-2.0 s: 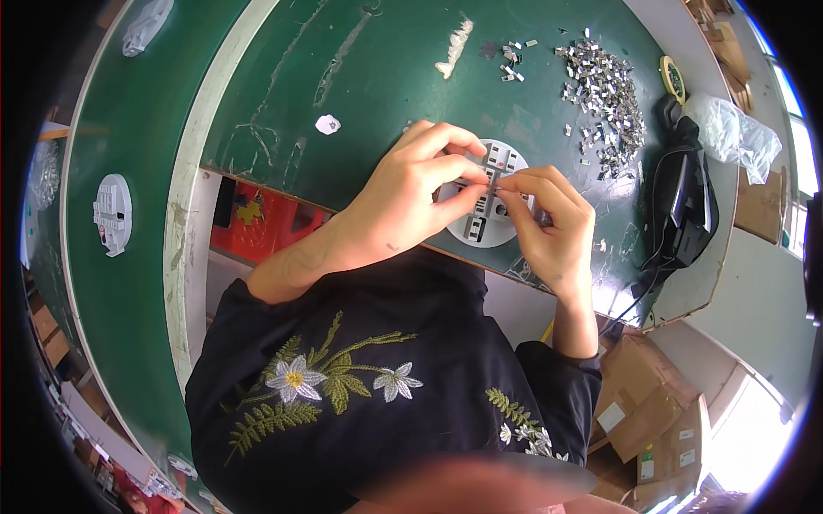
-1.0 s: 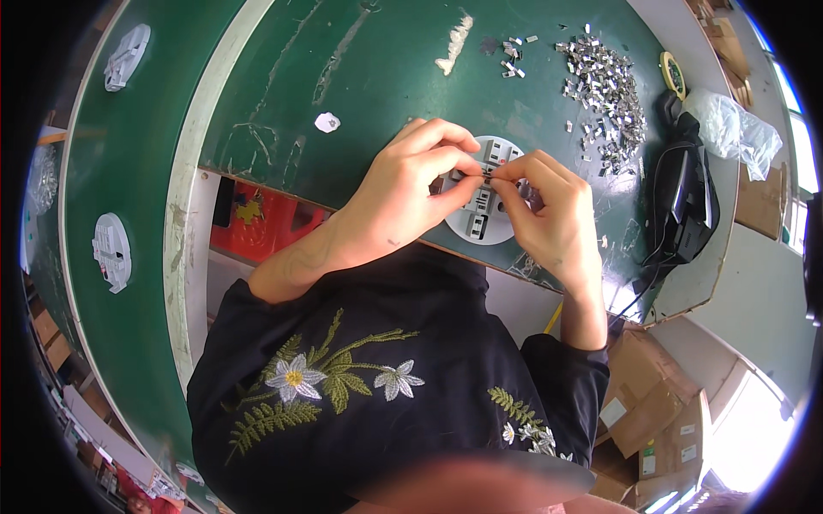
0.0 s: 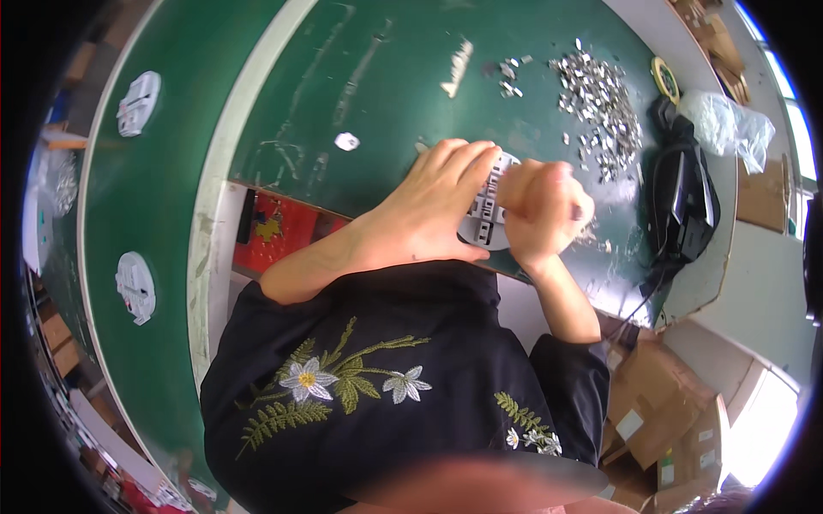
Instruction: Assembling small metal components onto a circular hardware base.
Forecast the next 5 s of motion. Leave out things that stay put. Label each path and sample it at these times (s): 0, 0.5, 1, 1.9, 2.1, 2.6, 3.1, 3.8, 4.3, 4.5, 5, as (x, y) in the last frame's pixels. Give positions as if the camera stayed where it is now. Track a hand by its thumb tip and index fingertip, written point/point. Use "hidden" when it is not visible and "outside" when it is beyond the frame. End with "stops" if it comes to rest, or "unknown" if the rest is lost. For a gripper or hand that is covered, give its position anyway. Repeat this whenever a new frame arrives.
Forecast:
round gray plastic base: (486, 200) (232, 19) stops
round gray plastic base: (138, 103) (138, 103) (191, 20) (486, 196) (486, 198) (487, 195) stops
small dark-handled screwdriver: hidden hidden hidden (583, 204) (576, 206) (561, 197) (558, 198) (504, 208) (600, 153) (599, 152) (666, 202)
small metal clip: hidden hidden hidden (520, 191) (513, 191) (506, 178) (506, 177) hidden hidden hidden hidden
left hand: (481, 248)/(499, 150) (231, 40)/(175, 34) (214, 24)/(171, 5) (488, 209)/(499, 162) (486, 190)/(492, 179) (488, 184)/(495, 176) (487, 183)/(493, 173) (475, 172)/(483, 163) (475, 239)/(498, 142) stops
right hand: (572, 170)/(538, 217) (682, 200)/(648, 232) (565, 141)/(571, 137) (533, 192)/(530, 182) (526, 197)/(527, 188) (516, 187)/(517, 179) (514, 187)/(520, 180) (491, 187)/(500, 183) (583, 114)/(566, 179) (570, 108)/(556, 171) (644, 155)/(619, 177)

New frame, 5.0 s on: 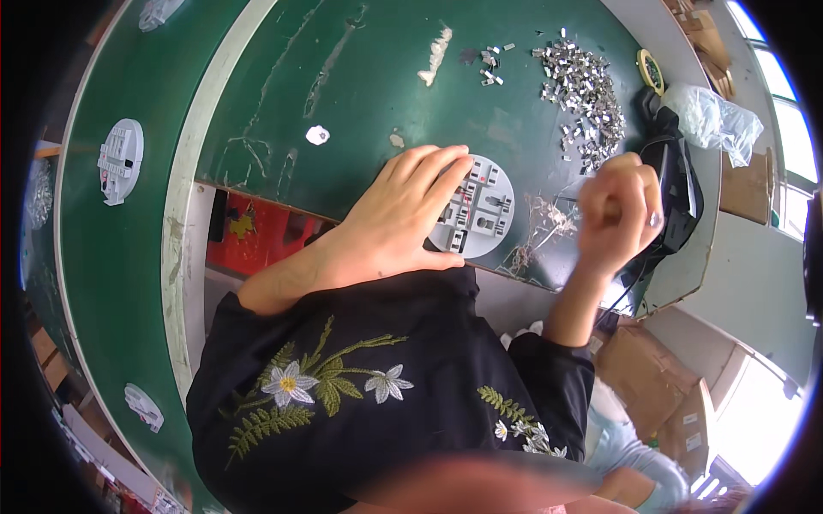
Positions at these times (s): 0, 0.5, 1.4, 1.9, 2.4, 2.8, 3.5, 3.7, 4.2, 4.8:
small dark-handled screwdriver: (653, 220) (585, 182) (515, 270) (509, 275) (505, 276) (529, 246) (512, 211) (510, 210) (503, 218) (602, 236)
small metal clip: hidden (562, 152) (490, 202) (493, 200) (492, 199) (487, 199) (469, 189) (471, 188) (471, 192) hidden
left hand: (453, 257)/(468, 159) (466, 242)/(477, 157) (473, 200)/(476, 192) (474, 201)/(475, 193) (474, 201)/(475, 193) (469, 203)/(472, 193) (453, 194)/(456, 184) (454, 196)/(455, 185) (456, 196)/(459, 186) (463, 249)/(479, 152)
right hand: (631, 171)/(605, 193) (564, 168)/(563, 159) (490, 212)/(499, 202) (491, 214)/(498, 202) (492, 217)/(496, 203) (496, 209)/(501, 197) (488, 204)/(484, 189) (485, 202)/(486, 190) (485, 203)/(485, 197) (597, 197)/(559, 243)

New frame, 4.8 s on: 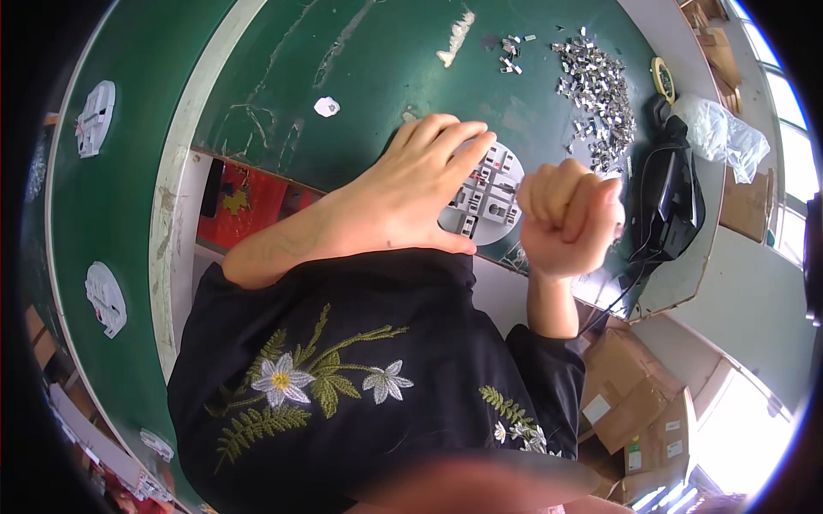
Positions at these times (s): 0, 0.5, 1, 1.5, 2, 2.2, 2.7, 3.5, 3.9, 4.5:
round gray plastic base: (478, 193) (474, 188) (157, 18) stops
round gray plastic base: (95, 118) (95, 118) (95, 118) (104, 53) (442, 148) (457, 168) (470, 178) (471, 189) stops
small dark-handled screwdriver: (617, 230) (589, 215) (549, 205) (593, 153) (593, 166) (585, 159) (590, 155) (553, 209) (563, 196) (549, 197)
small metal clip: hidden hidden hidden hidden (535, 125) (535, 125) (541, 136) (498, 186) (507, 171) (499, 166)
right hand: (616, 189)/(571, 234) (591, 176)/(547, 218) (646, 220)/(605, 238) (581, 144)/(581, 140) (559, 155)/(562, 153) (556, 144)/(561, 142) (546, 141)/(548, 139) (513, 188)/(514, 178) (524, 179)/(524, 170) (510, 176)/(514, 168)

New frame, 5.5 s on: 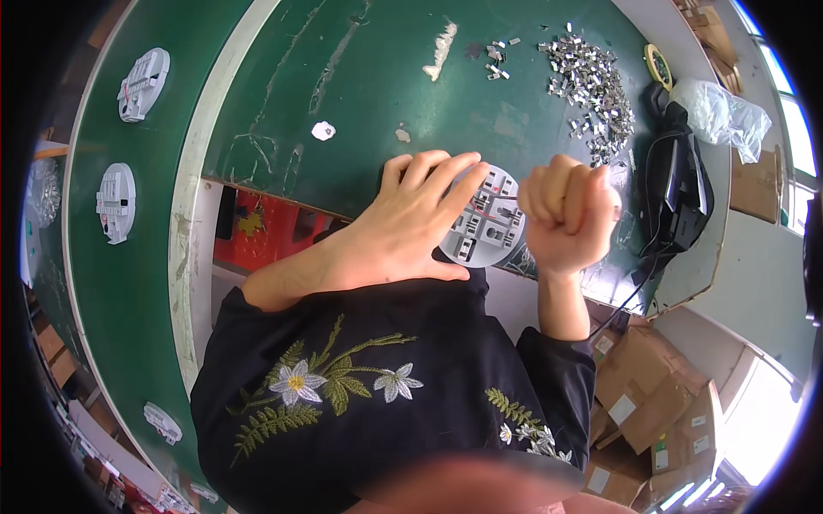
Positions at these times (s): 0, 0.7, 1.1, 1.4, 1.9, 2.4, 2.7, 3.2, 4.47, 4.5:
round gray plastic base: (480, 215) (476, 212) (476, 195) (482, 191) (488, 185) (486, 186) (485, 188) (479, 189) (486, 174) (487, 171)
small dark-handled screwdriver: (517, 198) (560, 85) (579, 136) (553, 229) (545, 237) (548, 237) (544, 236) (516, 204) (572, 209) (577, 196)
small metal clip: hidden hidden (526, 115) (507, 189) (502, 192) (506, 194) (501, 194) (484, 182) hidden hidden
left hand: (464, 268)/(483, 168) (462, 260)/(481, 164) (476, 228)/(487, 166) (480, 198)/(485, 189) (483, 194)/(488, 184) (485, 194)/(486, 186) (482, 196)/(485, 187) (467, 186)/(470, 176) (476, 234)/(499, 133) (477, 232)/(499, 131)
right hand: (592, 168)/(567, 226) (529, 69)/(531, 66) (532, 125)/(532, 117) (514, 198)/(519, 187) (507, 205)/(515, 197) (511, 205)/(520, 197) (510, 203)/(516, 194) (499, 190)/(497, 180) (573, 156)/(540, 202) (572, 146)/(541, 194)

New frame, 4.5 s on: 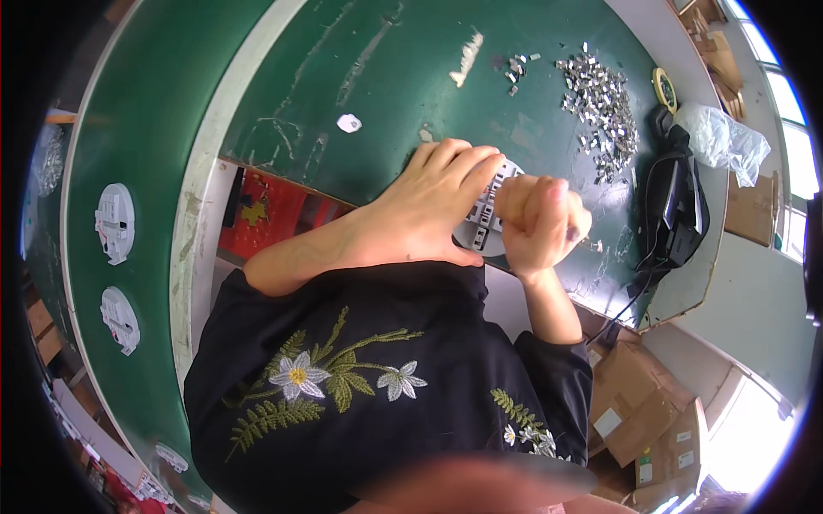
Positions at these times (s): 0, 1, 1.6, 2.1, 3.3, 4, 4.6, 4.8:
round gray plastic base: (489, 207) (168, 53) stops
round gray plastic base: (114, 224) (245, 78) (500, 166) (502, 196) stops
small dark-handled screwdriver: (572, 234) (600, 176) (598, 167) (580, 202) (530, 215) (546, 184) (561, 116) (563, 101)
small metal clip: hidden hidden (560, 149) (527, 184) (499, 187) hidden hidden hidden
left hand: (475, 256)/(502, 160) (257, 130)/(204, 51) (472, 220)/(507, 138) (493, 212)/(495, 176) (484, 188)/(490, 178) (480, 244)/(502, 158) stops
right hand: (571, 187)/(538, 228) (585, 166)/(586, 168) (566, 152)/(566, 148) (536, 188)/(533, 180) (511, 199)/(514, 188) (590, 165)/(570, 214) (586, 119)/(568, 167) (537, 84)/(545, 98)

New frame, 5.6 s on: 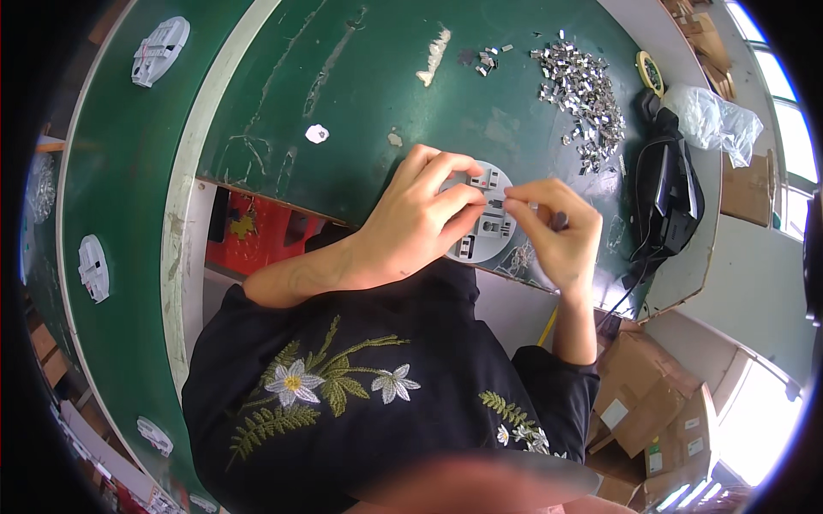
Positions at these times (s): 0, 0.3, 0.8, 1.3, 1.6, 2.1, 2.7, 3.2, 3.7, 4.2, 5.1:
round gray plastic base: (473, 212) (474, 212) (473, 214) (471, 216) (469, 215) (470, 215) (472, 216) (470, 213) (200, 21) (175, 68) (175, 68)
round gray plastic base: (159, 51) (159, 51) (159, 51) (159, 51) (159, 51) (159, 51) (159, 51) (159, 51) (159, 51) (141, 127) (466, 187)
small dark-handled screwdriver: (558, 221) (542, 242) (536, 244) (518, 231) (504, 231) (499, 222) (524, 238) (549, 255) (518, 224) (592, 178) (556, 158)
small metal clip: (496, 203) (490, 206) (488, 209) (476, 210) (471, 208) (470, 204) hidden hidden hidden hidden hidden
left hand: (473, 212)/(478, 202) (470, 210)/(479, 202) (469, 211)/(478, 204) (459, 213)/(463, 203) (455, 212)/(457, 202) (455, 211)/(458, 198) (463, 242)/(475, 179) (460, 261)/(474, 162) (237, 54)/(160, 17) (170, 113)/(113, 95) (429, 233)/(474, 153)
right hand: (509, 202)/(511, 191) (499, 216)/(504, 208) (492, 220)/(500, 212) (493, 218)/(491, 204) (493, 225)/(484, 206) (480, 209)/(482, 202) (534, 203)/(535, 229) (539, 199)/(510, 241) (625, 252)/(578, 275) (583, 156)/(577, 161) (530, 149)/(528, 136)

